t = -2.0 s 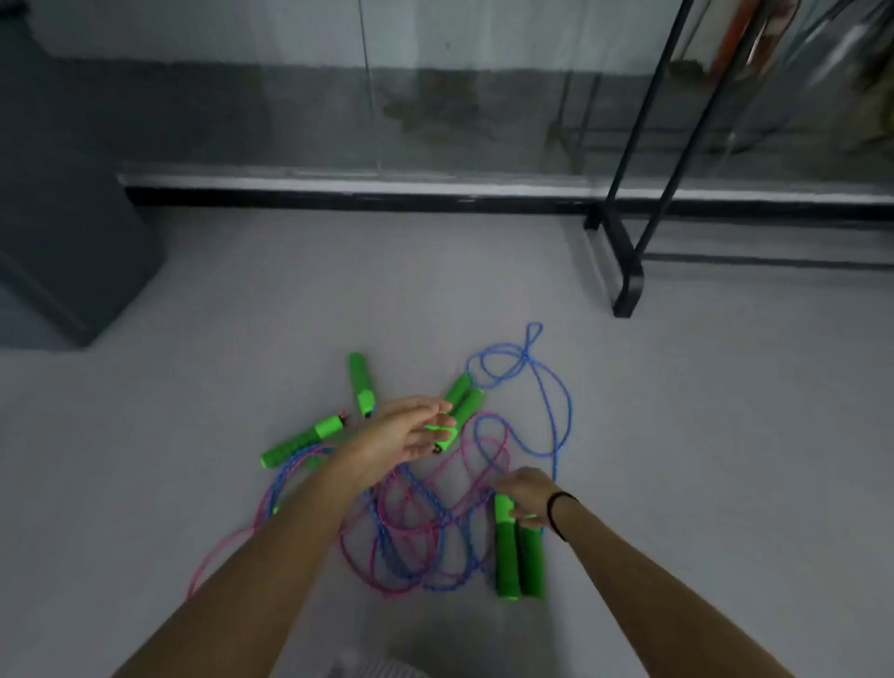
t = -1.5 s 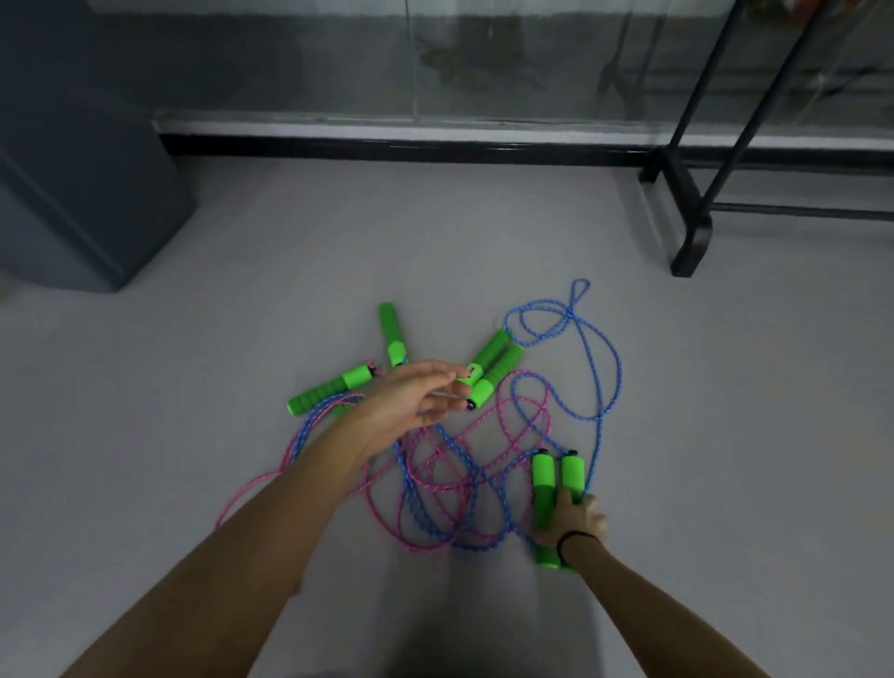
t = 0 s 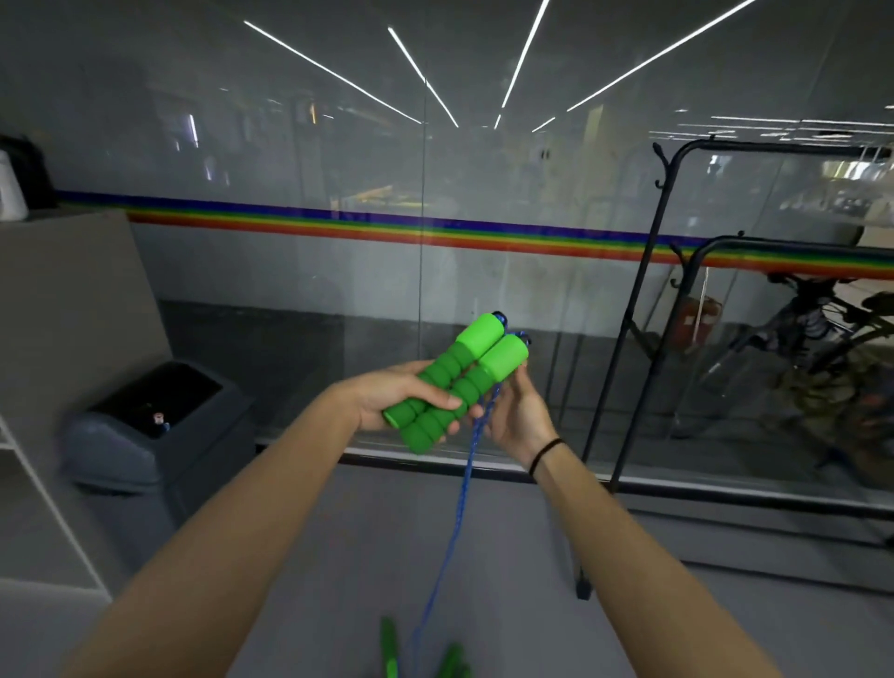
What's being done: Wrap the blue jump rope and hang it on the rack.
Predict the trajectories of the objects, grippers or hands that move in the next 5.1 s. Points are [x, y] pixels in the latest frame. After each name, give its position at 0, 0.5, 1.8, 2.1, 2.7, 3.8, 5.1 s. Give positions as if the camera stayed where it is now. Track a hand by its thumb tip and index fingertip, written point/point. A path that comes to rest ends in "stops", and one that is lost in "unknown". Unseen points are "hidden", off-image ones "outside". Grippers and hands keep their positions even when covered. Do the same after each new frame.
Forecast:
blue jump rope with green handles: [458, 382] [482, 380] [522, 404] [497, 379] [523, 390] [547, 399] [535, 469]
left hand: [460, 411]/[482, 390] [443, 414]/[451, 396] [498, 451]/[500, 429] [492, 417]/[485, 403] [511, 439]/[508, 411] [529, 452]/[539, 405] [505, 491]/[511, 443]
right hand: [520, 355]/[470, 364] [475, 425]/[479, 416] [522, 400]/[534, 416] [504, 424]/[520, 452] [526, 411]/[537, 425] [556, 413]/[569, 415] [525, 417]/[535, 423]

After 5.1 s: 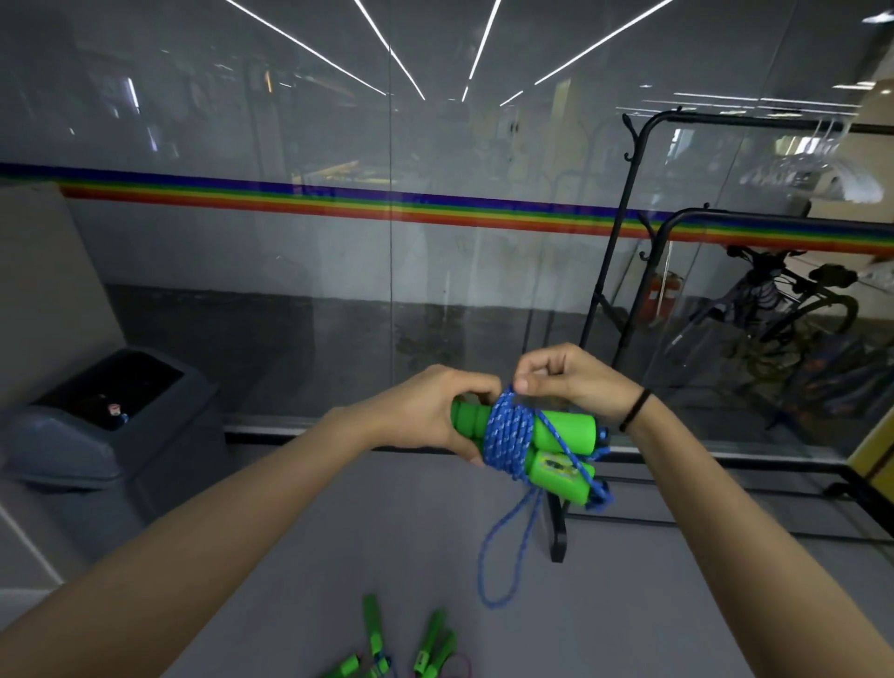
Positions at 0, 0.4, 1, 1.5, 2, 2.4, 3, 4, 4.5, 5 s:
blue jump rope with green handles: [517, 440] [479, 336] [492, 451] [508, 350] [480, 354] [496, 387] [508, 369] [468, 345] [496, 304] [494, 345]
left hand: [486, 465]/[491, 416] [490, 373]/[459, 357] [464, 460]/[473, 417] [489, 395]/[492, 357] [475, 387]/[444, 352] [493, 419]/[472, 368] [492, 370]/[497, 375] [500, 390]/[479, 363] [539, 348]/[494, 290] [551, 386]/[498, 339]
right hand: [504, 389]/[515, 395] [503, 376]/[508, 404] [498, 414]/[510, 430] [511, 371]/[524, 394] [507, 390]/[511, 406] [501, 378]/[507, 373] [518, 348]/[519, 345] [560, 351]/[559, 357] [522, 311]/[531, 296] [531, 340]/[516, 330]

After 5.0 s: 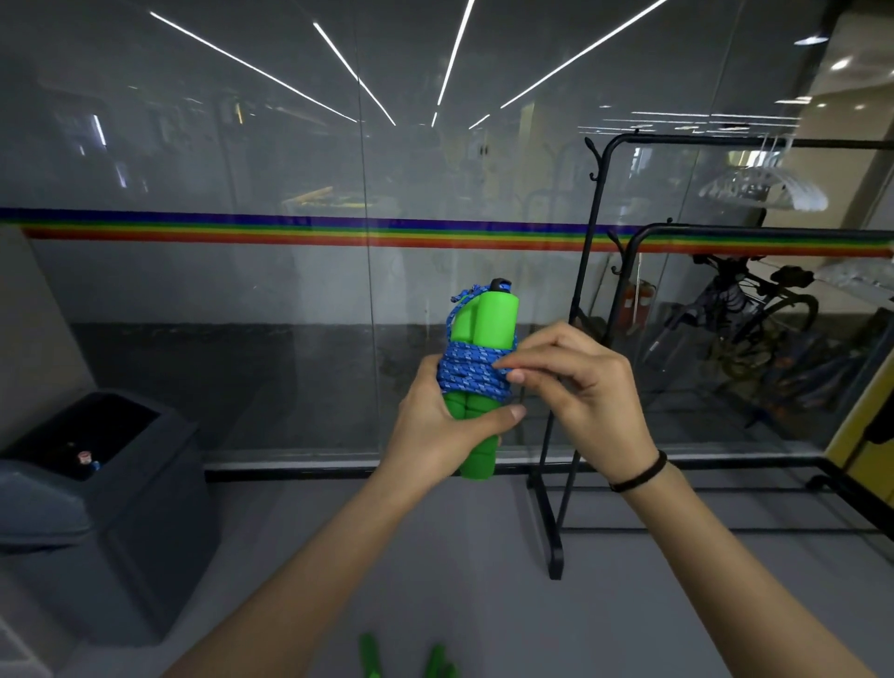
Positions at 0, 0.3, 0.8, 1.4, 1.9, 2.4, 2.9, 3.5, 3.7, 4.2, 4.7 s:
blue jump rope with green handles: [476, 375] [475, 394] [471, 407] [473, 415] [482, 417] [472, 421] [468, 419] [461, 442] [460, 453] [466, 436] [456, 445]
left hand: [535, 412]/[480, 367] [482, 387]/[479, 365] [463, 393]/[465, 400] [480, 393]/[469, 403] [486, 393]/[475, 407] [481, 399]/[474, 405] [473, 407]/[461, 403] [480, 451]/[448, 436] [496, 487]/[444, 448] [499, 453]/[460, 441] [491, 461]/[450, 448]
right hand: [512, 368]/[497, 359] [505, 394]/[495, 387] [489, 400]/[486, 390] [490, 413]/[481, 389] [525, 386]/[526, 384] [507, 416]/[489, 414] [492, 424]/[485, 407] [491, 449]/[491, 444] [492, 456]/[493, 451] [490, 424]/[489, 424] [489, 450]/[486, 442]

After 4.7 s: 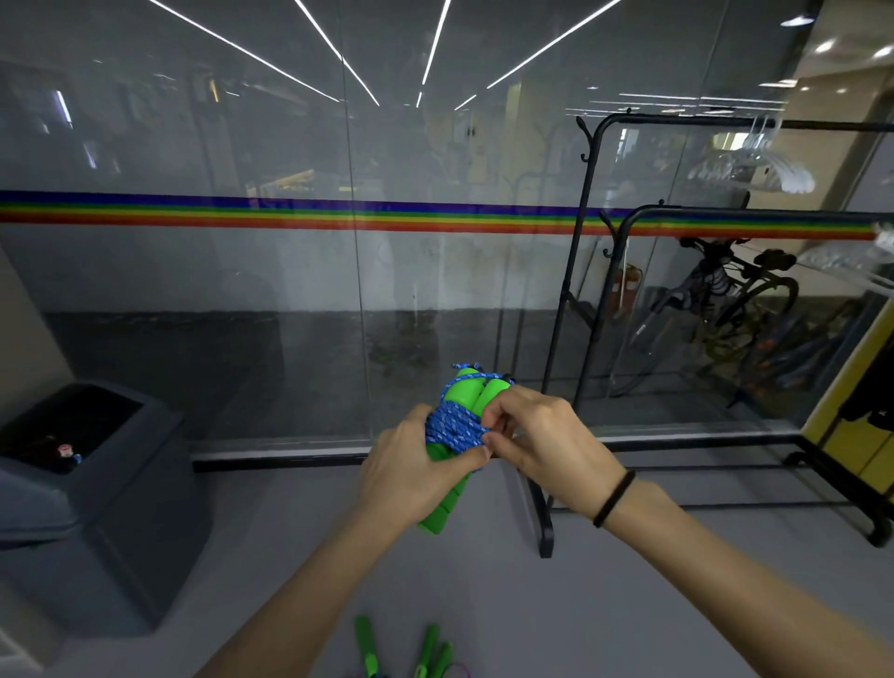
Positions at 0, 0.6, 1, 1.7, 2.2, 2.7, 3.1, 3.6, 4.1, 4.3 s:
blue jump rope with green handles: [455, 431] [453, 416] [452, 435] [446, 442] [456, 396] [468, 377] [473, 406] [463, 415] [497, 413] [533, 396]
left hand: [492, 446]/[449, 434] [484, 424]/[442, 422] [484, 430]/[453, 430] [473, 433]/[453, 429] [493, 437]/[467, 395] [496, 393]/[488, 383] [507, 412]/[496, 402] [480, 427]/[487, 426] [507, 383]/[489, 359] [531, 342]/[533, 325]
right hand: [490, 435]/[486, 427] [480, 404]/[470, 397] [486, 427]/[476, 419] [471, 430]/[469, 423] [504, 360]/[497, 362] [516, 335]/[512, 339] [477, 364]/[497, 363] [517, 380]/[533, 385] [517, 347]/[508, 341] [535, 322]/[529, 318]

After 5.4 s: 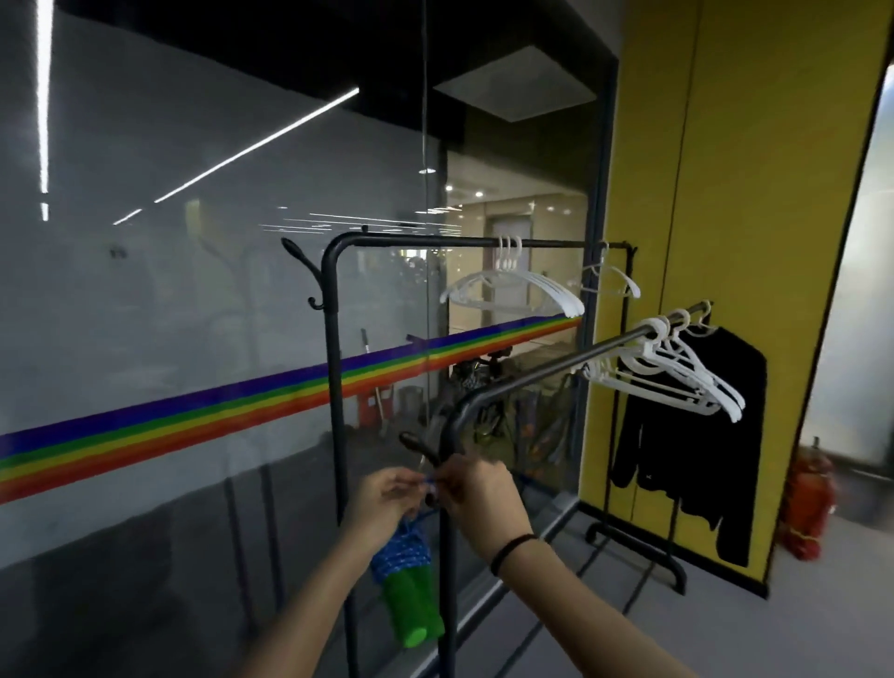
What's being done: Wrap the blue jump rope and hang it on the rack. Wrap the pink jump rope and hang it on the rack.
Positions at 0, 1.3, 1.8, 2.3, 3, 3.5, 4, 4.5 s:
blue jump rope with green handles: [404, 566] [438, 624] stops
left hand: [420, 495]/[422, 488] outside unknown
right hand: [438, 481]/[431, 482] outside unknown

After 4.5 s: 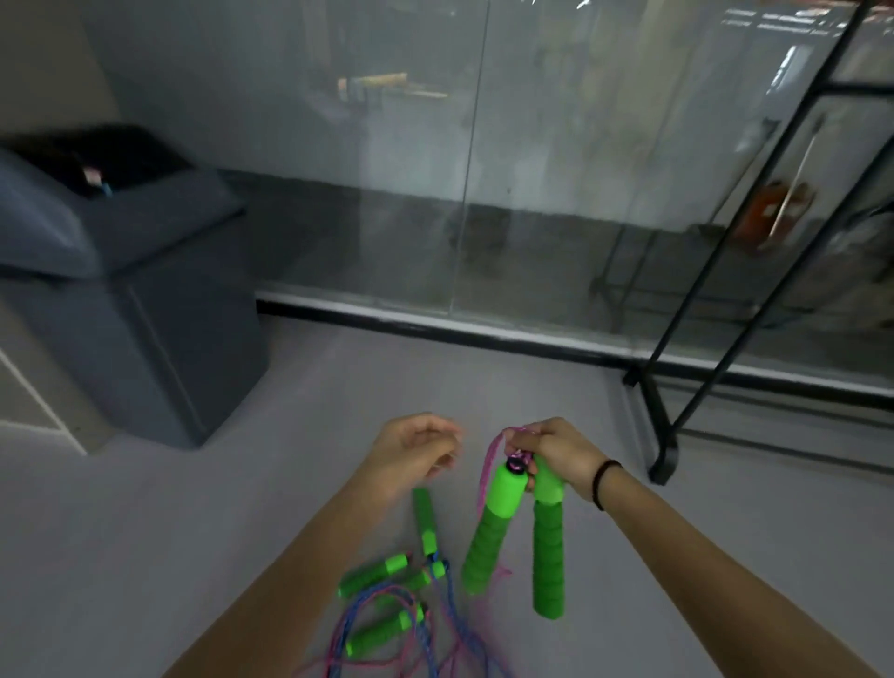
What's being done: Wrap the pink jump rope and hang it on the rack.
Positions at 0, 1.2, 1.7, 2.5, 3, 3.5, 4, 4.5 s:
pink jump rope with green handles: [520, 528] hidden hidden outside hidden outside hidden outside

